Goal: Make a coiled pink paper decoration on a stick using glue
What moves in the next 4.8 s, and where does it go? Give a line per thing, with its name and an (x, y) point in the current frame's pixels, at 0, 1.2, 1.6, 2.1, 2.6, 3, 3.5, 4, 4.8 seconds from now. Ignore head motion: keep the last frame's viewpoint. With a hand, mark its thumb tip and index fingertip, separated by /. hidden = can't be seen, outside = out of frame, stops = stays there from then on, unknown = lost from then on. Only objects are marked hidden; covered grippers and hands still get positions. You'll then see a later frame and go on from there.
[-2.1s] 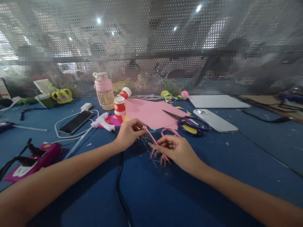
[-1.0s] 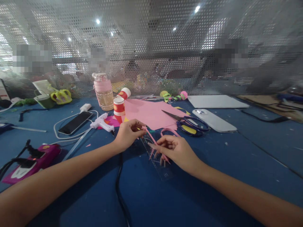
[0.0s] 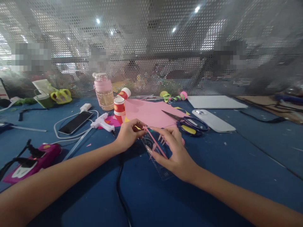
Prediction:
left hand: (148, 132)/(145, 127) (147, 132)/(144, 127) (147, 131)/(143, 127) (148, 131)/(145, 127) (148, 132)/(145, 127) (149, 133)/(146, 119) (147, 130)/(147, 113) (147, 129)/(152, 122) (149, 129)/(152, 126)
right hand: (152, 150)/(151, 129) (149, 152)/(147, 128) (150, 152)/(148, 128) (153, 143)/(156, 144) (153, 142)/(157, 150) (155, 137)/(156, 146) (157, 137)/(156, 147) (154, 141)/(153, 150) (154, 141)/(155, 151)

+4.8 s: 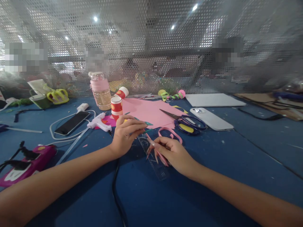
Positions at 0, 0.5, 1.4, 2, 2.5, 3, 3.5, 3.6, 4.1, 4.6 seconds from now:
left hand: (145, 129)/(149, 126) (146, 130)/(148, 117) (145, 130)/(147, 116) (147, 135)/(147, 115) (143, 135)/(141, 119) (144, 123)/(143, 134) (145, 124)/(144, 135) (144, 123)/(143, 135) (144, 122)/(143, 134) (141, 123)/(146, 132)
right hand: (150, 141)/(152, 151) (151, 140)/(151, 150) (150, 141)/(150, 149) (153, 141)/(153, 145) (151, 143)/(156, 147) (149, 147)/(156, 148) (149, 148)/(154, 151) (149, 147)/(154, 150) (149, 146)/(155, 150) (152, 144)/(156, 146)

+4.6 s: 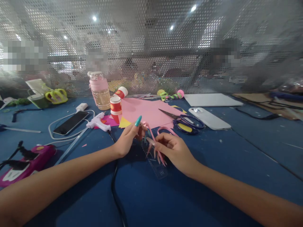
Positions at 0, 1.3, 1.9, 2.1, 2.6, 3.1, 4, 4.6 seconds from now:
pink stick with coiled paper tip: (155, 143) (141, 128) (155, 139) (154, 142) (151, 141) (151, 141) (152, 141) (155, 143)
left hand: (140, 122)/(145, 131) (143, 115)/(145, 119) (143, 120)/(143, 124) (138, 116)/(142, 130) (141, 119)/(140, 135) (140, 121)/(140, 134) (142, 121)/(141, 133) (139, 116)/(141, 131)
right hand: (151, 143)/(155, 145) (147, 141)/(146, 135) (149, 143)/(155, 146) (147, 145)/(156, 149) (146, 147)/(156, 151) (146, 147)/(156, 151) (147, 146)/(157, 150) (149, 143)/(155, 149)

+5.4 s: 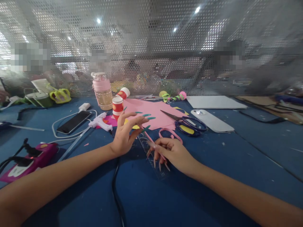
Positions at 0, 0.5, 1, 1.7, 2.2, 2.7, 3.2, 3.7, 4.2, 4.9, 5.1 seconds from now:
pink stick with coiled paper tip: (155, 146) (155, 146) (155, 144) (154, 143) (155, 141) (157, 135) (153, 139) (155, 132) stops
left hand: (142, 128)/(148, 117) (142, 126)/(145, 124) (145, 130)/(145, 115) (141, 127)/(145, 117) (143, 130)/(143, 114) (145, 130)/(142, 110) (142, 126)/(146, 117) (148, 132)/(150, 122) (142, 126)/(147, 124) stops
right hand: (150, 144)/(152, 153) (149, 144)/(152, 152) (149, 143)/(152, 150) (148, 142)/(152, 151) (150, 141)/(152, 148) (152, 138)/(153, 143) (150, 143)/(154, 147) (156, 138)/(160, 141) (157, 135)/(162, 141) stops

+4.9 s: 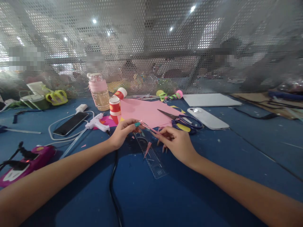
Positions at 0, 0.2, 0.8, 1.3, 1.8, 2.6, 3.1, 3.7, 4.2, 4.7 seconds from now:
pink stick with coiled paper tip: (151, 129) (151, 129) (151, 129) (158, 124) (161, 125) (177, 117) (170, 118) (164, 129) stops
left hand: (139, 124)/(143, 124) (139, 125)/(143, 125) (137, 125)/(141, 124) (129, 120)/(132, 121) (137, 121)/(135, 124) (144, 135)/(152, 128) (150, 148)/(153, 135) (141, 135)/(134, 122) (142, 136)/(135, 120) (143, 137)/(136, 119)
right hand: (154, 134)/(159, 140) (154, 135)/(159, 140) (154, 134)/(158, 139) (159, 127)/(157, 134) (157, 127)/(156, 134) (170, 116)/(167, 121) (163, 122)/(164, 127) (157, 127)/(161, 135) (157, 125)/(160, 131) (159, 124)/(162, 130)

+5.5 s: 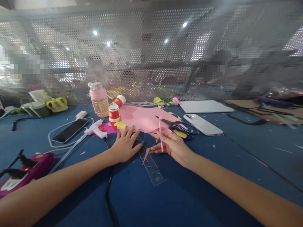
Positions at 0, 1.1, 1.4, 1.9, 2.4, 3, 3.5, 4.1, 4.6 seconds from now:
pink stick with coiled paper tip: (161, 134) (143, 140) (141, 141) (135, 140) (138, 138) (139, 134) stops
curled pink paper strip: (173, 144) (173, 144) (165, 135) (163, 134) (164, 137) (161, 136) (156, 141) (157, 134) (152, 144)
left hand: (141, 144)/(140, 131) (148, 140)/(148, 137) (144, 133)/(143, 134) (138, 134)/(138, 136) (135, 135)/(128, 130) (149, 156)/(151, 151) (149, 155)/(151, 147) (149, 152)/(149, 144) (150, 148)/(161, 140)
right hand: (156, 134)/(153, 134) (143, 150)/(147, 150) (160, 130)/(163, 135) (161, 139)/(166, 141) (163, 130)/(168, 135) (158, 138)/(162, 142) (156, 134)/(159, 139) (154, 138)/(153, 139) (159, 147)/(156, 152)

